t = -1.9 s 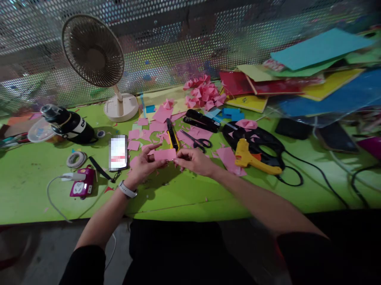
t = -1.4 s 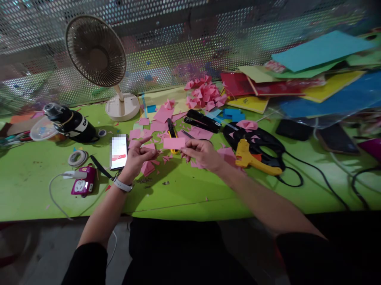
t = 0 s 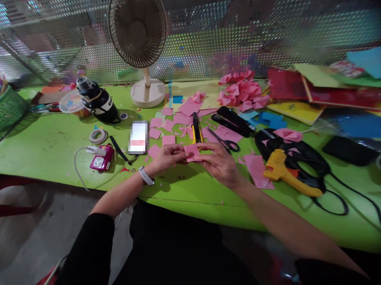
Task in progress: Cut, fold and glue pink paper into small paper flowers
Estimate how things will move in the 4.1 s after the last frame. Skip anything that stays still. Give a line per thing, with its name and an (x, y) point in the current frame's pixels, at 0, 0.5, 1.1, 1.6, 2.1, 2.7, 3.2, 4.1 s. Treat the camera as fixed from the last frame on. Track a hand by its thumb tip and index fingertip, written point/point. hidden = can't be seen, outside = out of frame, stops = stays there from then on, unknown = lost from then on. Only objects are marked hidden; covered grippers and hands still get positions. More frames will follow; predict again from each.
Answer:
small pink paper piece: (192, 153) (196, 154) (195, 155) (197, 160) (195, 160) (196, 162) (195, 161) (174, 139)
left hand: (193, 155)/(188, 155) (194, 157)/(198, 157) (195, 158)/(198, 159) (196, 159)/(196, 162) (198, 167)/(195, 166) (197, 169)/(195, 169) (197, 165)/(194, 165) (178, 136)/(177, 138)
right hand: (198, 161)/(191, 160) (197, 155)/(196, 153) (196, 156)/(196, 155) (197, 155)/(202, 162) (196, 159)/(200, 164) (195, 160)/(200, 169) (196, 160)/(202, 169) (260, 136)/(261, 138)

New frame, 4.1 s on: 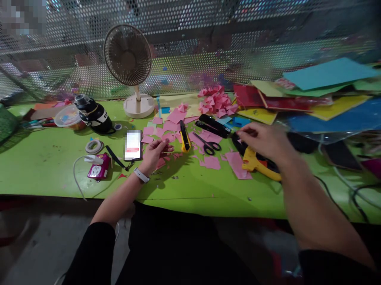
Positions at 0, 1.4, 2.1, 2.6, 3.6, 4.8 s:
black-handled scissors: (207, 145) (204, 145) (189, 153) (189, 157) stops
small pink paper piece: (166, 143) (169, 142) (171, 142) (172, 145) (171, 146) (176, 151)
left hand: (169, 141)/(169, 143) (171, 142)/(170, 145) (171, 143)/(171, 146) (173, 145)/(171, 149) (174, 145)/(172, 149) (176, 147)/(175, 151)
right hand: (234, 136)/(236, 138) (204, 152)/(207, 148) (187, 165)/(193, 158) (187, 168)/(192, 162) stops

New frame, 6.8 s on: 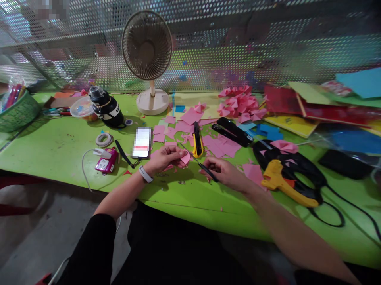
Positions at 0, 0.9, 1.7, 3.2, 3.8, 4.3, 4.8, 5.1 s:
small pink paper piece: (185, 158) (175, 156) (183, 156) (187, 147) (165, 126) (172, 130) (171, 130) (169, 129)
left hand: (186, 153)/(184, 156) (178, 146)/(179, 142) (184, 161)/(185, 140) (184, 146)/(180, 144) (163, 128)/(158, 125) (170, 133)/(166, 128) (168, 132)/(165, 127) (166, 131)/(163, 124)
right hand: (197, 173)/(205, 172) (197, 171)/(203, 173) (199, 173)/(202, 169) (238, 133)/(240, 138) (188, 164)/(187, 164) unknown

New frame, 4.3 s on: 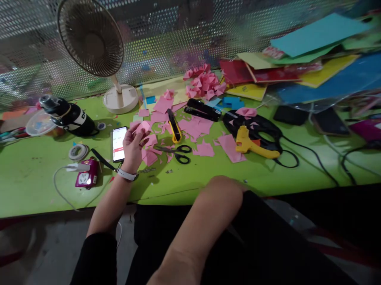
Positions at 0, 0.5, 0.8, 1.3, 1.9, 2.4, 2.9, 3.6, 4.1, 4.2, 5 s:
black-handled scissors: (176, 152) (176, 152) (176, 152) (176, 152) (176, 152) (176, 152) (176, 152) (178, 152) (187, 153) (189, 153) (191, 154)
small pink paper piece: (145, 127) (143, 126) (142, 125) (142, 125) (161, 148) (174, 147) (178, 150) (162, 150) (167, 146) stops
small pink paper square: hidden hidden (157, 154) (155, 152) (180, 141) (176, 143) (179, 148) hidden hidden hidden hidden
left hand: (143, 130)/(139, 126) (141, 129)/(137, 125) (139, 129)/(135, 123) (140, 129)/(135, 123) (163, 143)/(160, 139) (175, 152)/(176, 152) (179, 156)/(179, 154) (160, 139)/(161, 141) (161, 140)/(162, 142) (161, 140)/(161, 142) (155, 136)/(156, 139)

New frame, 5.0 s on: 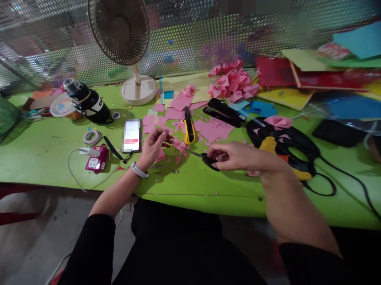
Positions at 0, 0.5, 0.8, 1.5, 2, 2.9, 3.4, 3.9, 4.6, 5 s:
black-handled scissors: (204, 158) (190, 151) stops
left hand: (167, 132)/(168, 135) (169, 134)/(169, 137) (172, 137)/(171, 140) (173, 137)/(172, 141) (172, 136)/(172, 140) (174, 137)/(173, 140) (174, 137)/(173, 141) (173, 136)/(172, 140) stops
right hand: (211, 167)/(211, 161) (190, 162)/(195, 158) (188, 164)/(193, 160) (185, 164)/(194, 161) (186, 162)/(194, 159) stops

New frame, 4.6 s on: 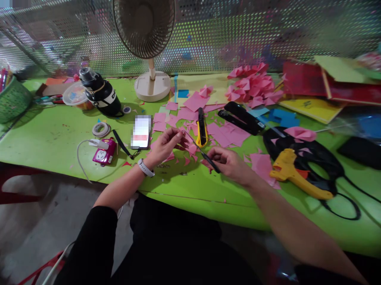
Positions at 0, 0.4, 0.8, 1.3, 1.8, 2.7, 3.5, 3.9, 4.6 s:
black-handled scissors: (204, 154) (205, 155) (205, 157) (204, 157) (203, 157) (202, 149) (220, 146) (218, 142) (214, 136)
small pink paper piece: (189, 143) (190, 143) (190, 143) (191, 143) (191, 143) (183, 140) (174, 136) (169, 129) (175, 134)
left hand: (184, 133)/(183, 138) (185, 134)/(183, 139) (186, 136)/(184, 140) (187, 138)/(185, 142) (189, 139)/(187, 143) (183, 135)/(181, 139) (175, 135)/(171, 141) (170, 126)/(167, 133) (176, 131)/(173, 137)
right hand: (199, 165)/(207, 163) (200, 166)/(209, 163) (200, 166)/(208, 163) (198, 165)/(206, 164) (197, 165)/(207, 164) (197, 156)/(204, 157) (218, 144)/(223, 146) (194, 139)/(188, 144) (202, 156)/(195, 152)

